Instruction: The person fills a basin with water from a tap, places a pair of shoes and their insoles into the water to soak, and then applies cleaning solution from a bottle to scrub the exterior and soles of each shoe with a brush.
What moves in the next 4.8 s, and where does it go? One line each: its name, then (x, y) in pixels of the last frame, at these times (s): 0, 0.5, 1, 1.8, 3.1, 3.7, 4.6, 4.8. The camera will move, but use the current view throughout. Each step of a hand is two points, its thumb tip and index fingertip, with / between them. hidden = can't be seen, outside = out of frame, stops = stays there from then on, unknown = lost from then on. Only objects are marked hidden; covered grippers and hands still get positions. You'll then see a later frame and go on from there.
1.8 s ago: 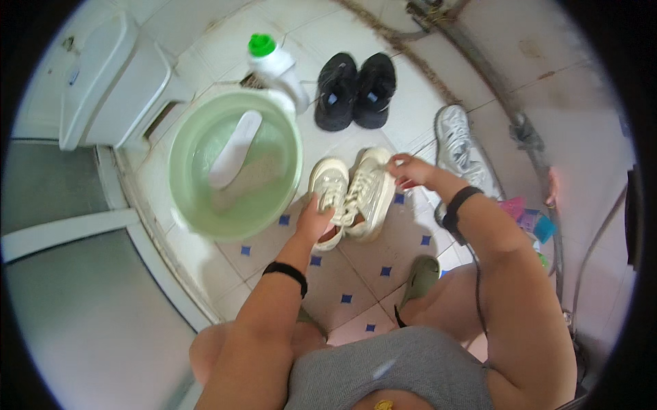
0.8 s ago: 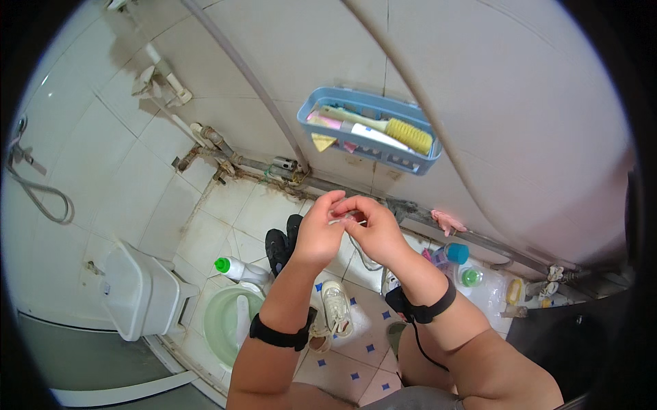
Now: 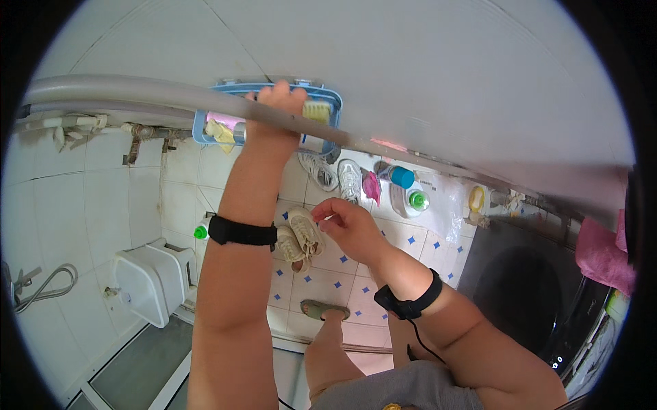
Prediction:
pale yellow scrub brush: (304, 111) (205, 219) (240, 297) (246, 261) (251, 241) (245, 227) (248, 264) (248, 264)
white detergent bottle with green cap: (204, 230) (204, 230) (204, 230) (204, 230) (214, 225) (210, 260) (234, 300) (234, 300)
white insole: (232, 267) (232, 267) (232, 267) (244, 283) (224, 299) stops
left hand: (292, 109)/(297, 100) (209, 223)/(204, 205) (237, 299)/(236, 289) (260, 266)/(252, 260) (225, 217)/(225, 215) (200, 266)/(207, 266) (232, 298)/(232, 301) (232, 297)/(232, 300)
right hand: (323, 224)/(318, 216) (294, 272)/(287, 259) (267, 303)/(254, 289) (262, 262)/(250, 252) (261, 245)/(256, 241) (256, 229)/(253, 228) (257, 262)/(255, 263) (257, 262)/(255, 263)

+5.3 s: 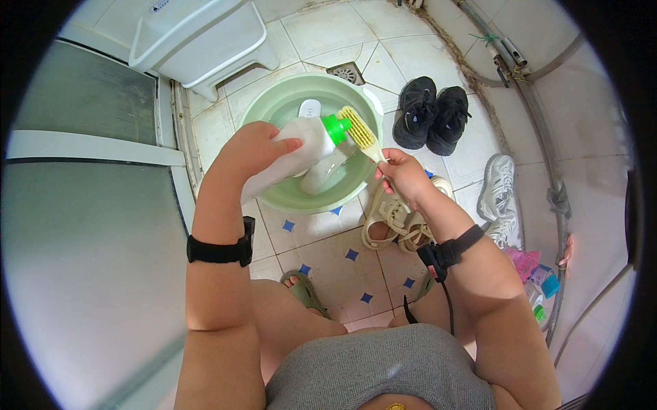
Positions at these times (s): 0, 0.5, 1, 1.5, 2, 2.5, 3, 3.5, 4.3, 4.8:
pale yellow scrub brush: (373, 151) (374, 152) (373, 154) (371, 155) (368, 157) (367, 158) (367, 161) (365, 162) (408, 121) (512, 154)
white detergent bottle with green cap: (294, 152) (296, 153) (292, 156) (290, 159) (285, 161) (283, 162) (284, 163) (282, 163) (316, 135) (478, 127)
left hand: (296, 144)/(274, 149) (301, 145)/(277, 150) (303, 147)/(276, 147) (302, 148)/(275, 151) (303, 150)/(274, 154) (302, 151)/(273, 158) (303, 153)/(275, 159) (299, 152)/(271, 161) (313, 116)/(296, 137) (469, 119)/(462, 131)
right hand: (379, 165)/(371, 161) (381, 167)/(374, 163) (380, 168)/(373, 165) (378, 170)/(372, 167) (375, 171)/(369, 168) (374, 173)/(367, 169) (373, 175)/(366, 171) (370, 175)/(364, 171) (417, 137)/(406, 134) (516, 166)/(508, 161)

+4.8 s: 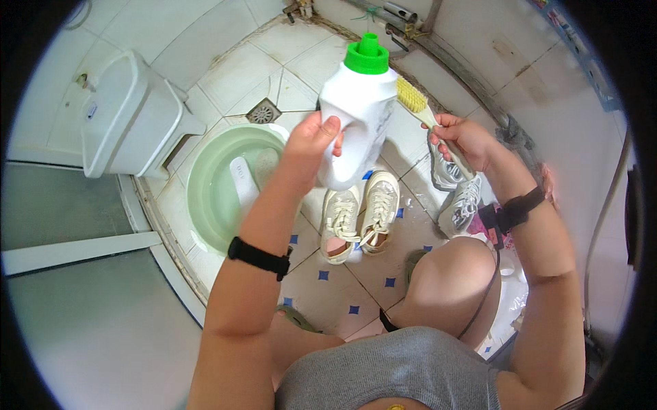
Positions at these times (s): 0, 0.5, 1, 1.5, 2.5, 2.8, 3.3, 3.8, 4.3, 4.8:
pale yellow scrub brush: (426, 117) (455, 148) (440, 179) (404, 196) (388, 214) (387, 197) (381, 240) (384, 226) (403, 223) (397, 230)
white detergent bottle with green cap: (356, 116) (412, 121) (410, 128) stops
left hand: (336, 115)/(341, 129) (408, 127)/(412, 130) (388, 225)/(386, 220) (387, 232)/(385, 226) (376, 227)/(379, 227) (374, 230)/(377, 227) (378, 230)/(384, 220) (373, 235)/(379, 224) (376, 230)/(373, 218) (375, 209)/(380, 208)
right hand: (435, 128)/(424, 128) (458, 156)/(454, 155) (448, 188)/(441, 184) (410, 216)/(409, 198) (391, 242)/(393, 225) (391, 231)/(392, 213) (384, 252)/(387, 238) (386, 247)/(387, 230) (400, 239)/(404, 224) (396, 247)/(400, 230)

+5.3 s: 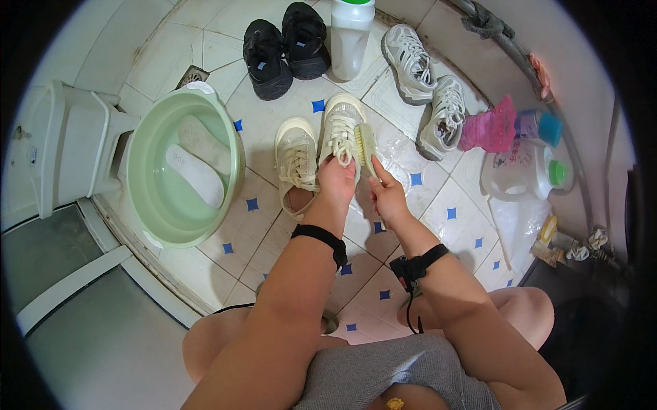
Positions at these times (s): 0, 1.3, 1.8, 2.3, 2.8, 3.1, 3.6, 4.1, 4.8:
pale yellow scrub brush: (371, 159) (341, 138) (353, 160) (358, 107) (364, 150) (361, 114) (353, 177) (357, 153) (349, 181)
cream lace-up sneaker: (342, 140) (341, 144) (338, 143) (338, 144) (333, 146) (334, 145) (325, 147) (321, 151) (326, 150)
left hand: (337, 150)/(338, 143) (341, 163)/(345, 161) (343, 165)/(347, 163) (334, 158)/(337, 154) (329, 160)/(332, 162) (335, 164)/(335, 165) (318, 158)/(320, 158) (321, 158)/(320, 155) (325, 156)/(325, 152)
right hand: (369, 181)/(370, 161) (357, 160)/(351, 141) (360, 176)/(357, 156) (358, 142)/(361, 124) (362, 169)/(366, 151) (360, 149)/(363, 131) (356, 184)/(358, 168) (358, 173)/(360, 156) (350, 196)/(355, 176)

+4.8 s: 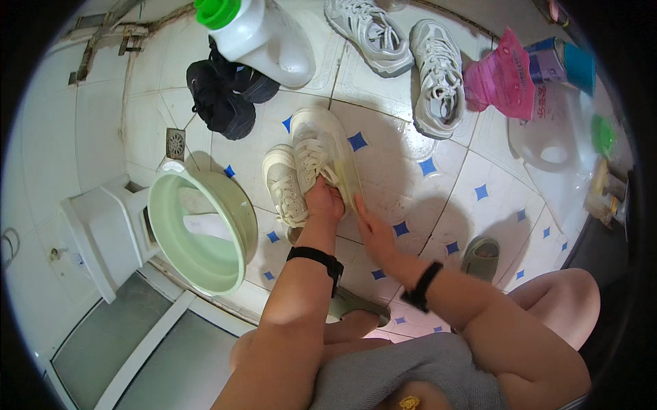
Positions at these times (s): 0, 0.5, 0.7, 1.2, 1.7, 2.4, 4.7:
pale yellow scrub brush: (352, 191) (346, 184) (337, 147) (356, 116) (345, 190) (340, 179) (365, 161)
cream lace-up sneaker: (322, 159) (324, 150) (323, 153) (323, 152) (324, 147) (331, 143) (330, 151)
left hand: (322, 168)/(323, 160) (325, 164)/(332, 159) (335, 163)/(342, 160) (326, 166)/(329, 169) (313, 155)/(328, 147) (332, 155)/(344, 156) (329, 166)/(329, 160)
right hand: (358, 207)/(357, 183) (363, 206)/(355, 184) (358, 182)/(353, 161) (369, 147)/(363, 121) (366, 209)/(349, 186) (355, 195)/(344, 174) (371, 174)/(368, 153)

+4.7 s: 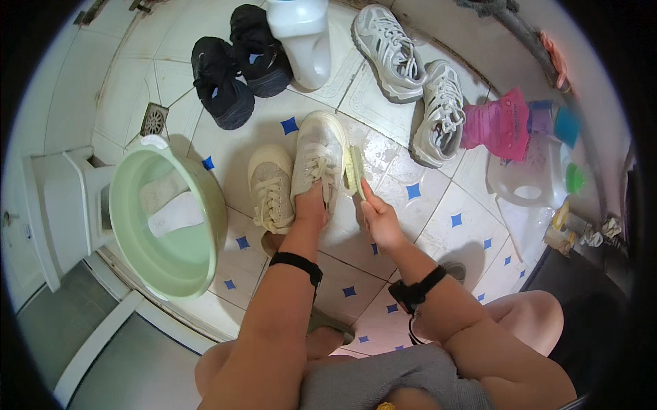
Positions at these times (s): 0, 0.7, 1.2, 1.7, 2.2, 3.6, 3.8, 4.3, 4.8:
pale yellow scrub brush: (357, 176) (349, 181) (335, 186) (361, 192) (348, 158) (315, 211) (362, 172) (382, 186) (365, 211)
cream lace-up sneaker: (319, 162) (309, 164) (304, 162) (315, 176) (308, 166) (338, 184) (342, 183) (343, 202) (342, 193)
left hand: (316, 176)/(315, 171) (316, 197)/(313, 181) (322, 186)/(317, 172) (320, 184)/(324, 176) (322, 169)/(311, 165) (353, 196)/(349, 189) (347, 192)/(340, 184) (332, 194)/(340, 198) (319, 184)/(329, 182)
right hand: (362, 190)/(360, 170) (350, 209)/(352, 187) (340, 206)/(346, 183) (370, 216)/(369, 196) (358, 177)/(352, 154) (367, 211)/(340, 202) (386, 193)/(361, 182) (405, 205)/(389, 188) (377, 232)/(361, 215)

